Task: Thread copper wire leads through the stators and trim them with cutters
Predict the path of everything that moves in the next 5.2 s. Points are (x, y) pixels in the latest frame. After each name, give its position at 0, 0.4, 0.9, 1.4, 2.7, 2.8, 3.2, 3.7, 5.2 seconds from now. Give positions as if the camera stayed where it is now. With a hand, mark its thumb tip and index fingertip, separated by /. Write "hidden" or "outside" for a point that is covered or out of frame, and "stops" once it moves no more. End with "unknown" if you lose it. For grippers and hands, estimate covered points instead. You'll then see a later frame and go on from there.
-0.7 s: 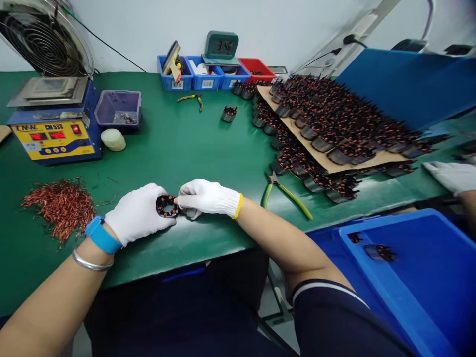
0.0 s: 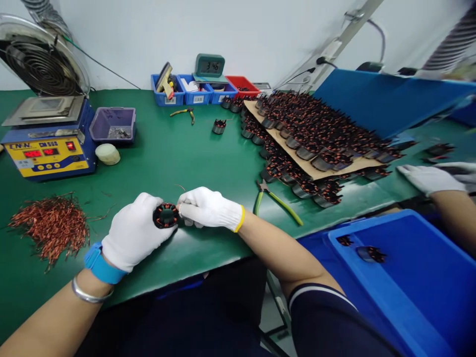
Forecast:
black stator with copper windings: (166, 215) (165, 216) (171, 204) (176, 221) (174, 232) (167, 228) (163, 221) (167, 214) (162, 213)
left hand: (172, 217)/(162, 211) (174, 219)/(161, 210) (174, 227)/(173, 194) (133, 194)/(154, 208) (136, 213)/(151, 208) (168, 234)/(162, 190) (159, 226)/(168, 186) (164, 224)/(158, 181) (173, 224)/(165, 186)
right hand: (181, 210)/(181, 219) (179, 214)/(181, 219) (186, 209)/(189, 212) (184, 216)/(195, 220) (182, 217)/(187, 221) (181, 222)/(188, 227) (192, 226)/(192, 223) (181, 209)/(174, 182) (189, 198)/(184, 161)

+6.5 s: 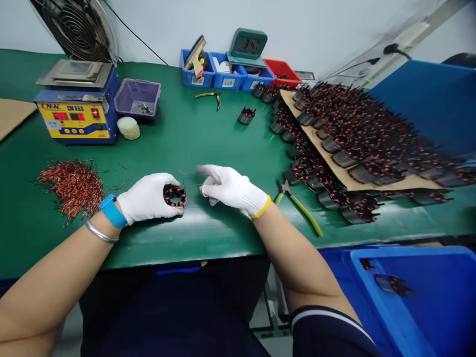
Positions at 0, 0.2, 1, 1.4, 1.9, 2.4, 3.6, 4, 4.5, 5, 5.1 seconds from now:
black stator with copper windings: (175, 195) (175, 195) (174, 196) (183, 190) (184, 202) (183, 194) (184, 198) (183, 200) (180, 198) (176, 195) (176, 195)
left hand: (183, 210)/(180, 191) (183, 209)/(178, 192) (184, 210)/(179, 193) (186, 195)/(187, 182) (182, 221)/(166, 223) (187, 198)/(190, 184) (188, 209)/(169, 211) (193, 208)/(181, 170) (187, 206)/(180, 161) (181, 206)/(180, 158) (180, 205)/(178, 156)
right hand: (203, 189)/(197, 168) (202, 194)/(197, 185) (191, 198)/(191, 197) (201, 190)/(197, 187) (201, 195)/(198, 199) (203, 192)/(198, 193) (201, 191)/(195, 189) (197, 196)/(197, 192) (194, 177)/(191, 153) (204, 180)/(201, 164) (205, 178)/(203, 162)

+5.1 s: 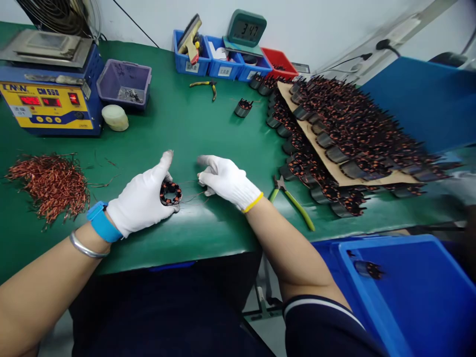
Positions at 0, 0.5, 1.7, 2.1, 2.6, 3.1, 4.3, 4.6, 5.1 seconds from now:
black stator with copper windings: (170, 193) (169, 191) (170, 193) (174, 190) (179, 174) (176, 189) (178, 181) (177, 199) (175, 189)
left hand: (175, 203)/(171, 151) (177, 197)/(172, 168) (177, 203)/(178, 179) (178, 195)/(168, 155) (181, 190)/(179, 164) (161, 162)/(166, 176) (177, 189)/(160, 202) (179, 205)/(177, 194) (180, 193)/(176, 192)
right hand: (201, 175)/(199, 157) (192, 203)/(197, 207) (188, 194)/(184, 186) (191, 186)/(185, 185) (198, 180)/(193, 177) (195, 186)/(189, 187) (197, 184)/(191, 186) (195, 189)/(189, 187) (194, 179)/(189, 175)

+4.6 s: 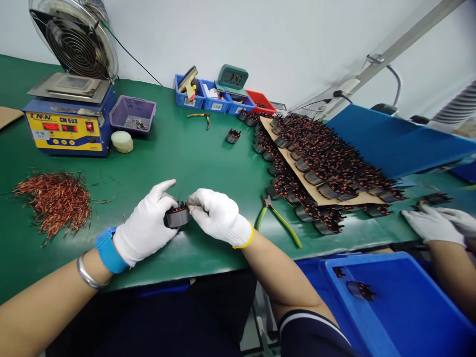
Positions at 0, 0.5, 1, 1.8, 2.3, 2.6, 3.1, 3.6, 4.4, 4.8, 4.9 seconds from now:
black stator with copper windings: (177, 215) (175, 206) (172, 211) (162, 205) (164, 208) (171, 206) (174, 207) (170, 206) (161, 202) (164, 204) (163, 205)
left hand: (179, 221)/(177, 210) (180, 209)/(176, 209) (179, 212)/(170, 210) (175, 204)/(160, 206) (176, 207)/(159, 210) (182, 215)/(165, 204) (163, 211)/(179, 190) (174, 211)/(164, 201) (169, 211)/(155, 198) stops
right hand: (194, 206)/(187, 204) (192, 197)/(188, 193) (190, 207)/(180, 196) (207, 181)/(206, 188) (215, 171)/(210, 178) (181, 216)/(188, 212) (179, 238)/(179, 195) (197, 208)/(197, 208) (202, 201)/(196, 201) (175, 203)/(177, 208) (183, 200)/(185, 207)

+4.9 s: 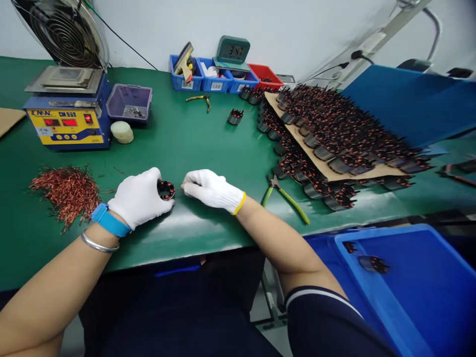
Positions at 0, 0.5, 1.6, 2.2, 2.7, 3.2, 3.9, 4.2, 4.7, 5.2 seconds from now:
black stator with copper windings: (166, 190) hidden hidden hidden hidden hidden (151, 201) (157, 196) (164, 195) (164, 195)
green-handled cutters: (280, 194) (270, 193) (203, 217) (198, 215) (196, 214) (198, 212) (216, 204) (217, 204) (199, 226) (197, 226)
left hand: (172, 196)/(158, 185) (171, 191)/(174, 191) (172, 184)/(169, 184) (172, 185)/(170, 184) (171, 184)/(169, 184) (171, 186)/(170, 186) (148, 178)/(149, 158) (168, 204)/(165, 181) (170, 195)/(165, 193) (171, 195)/(164, 194)
right hand: (185, 184)/(188, 191) (256, 210)/(280, 189) (197, 220)/(179, 196) (196, 218)/(180, 194) (195, 213)/(181, 194) (196, 219)/(181, 200) (215, 201)/(203, 187) (218, 203)/(205, 186) (189, 222)/(182, 211) (186, 222)/(181, 211)

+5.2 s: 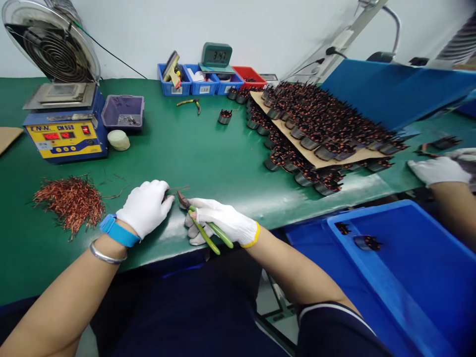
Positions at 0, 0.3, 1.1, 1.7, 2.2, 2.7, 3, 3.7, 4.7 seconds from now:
black stator with copper windings: (165, 196) (165, 197) (164, 198) (153, 203) (188, 167) (231, 144) (253, 132) stops
green-handled cutters: (199, 221) (198, 219) (198, 214) (200, 201) (205, 205) (205, 205) (205, 205) (205, 205) (256, 193)
left hand: (172, 196)/(166, 195) (172, 195)/(166, 196) (176, 202)/(165, 196) (142, 157)/(123, 142) (128, 153)/(113, 141) (145, 160)/(129, 146) (158, 166)/(144, 150) (152, 164)/(137, 151) (196, 149)/(167, 138)
right hand: (189, 218)/(183, 209) (188, 214)/(182, 207) (188, 217)/(182, 208) (192, 209)/(192, 184) (183, 176)/(190, 171) (246, 131)/(257, 131) (217, 160)/(231, 155) (214, 202)/(222, 169) (252, 206)/(256, 191)

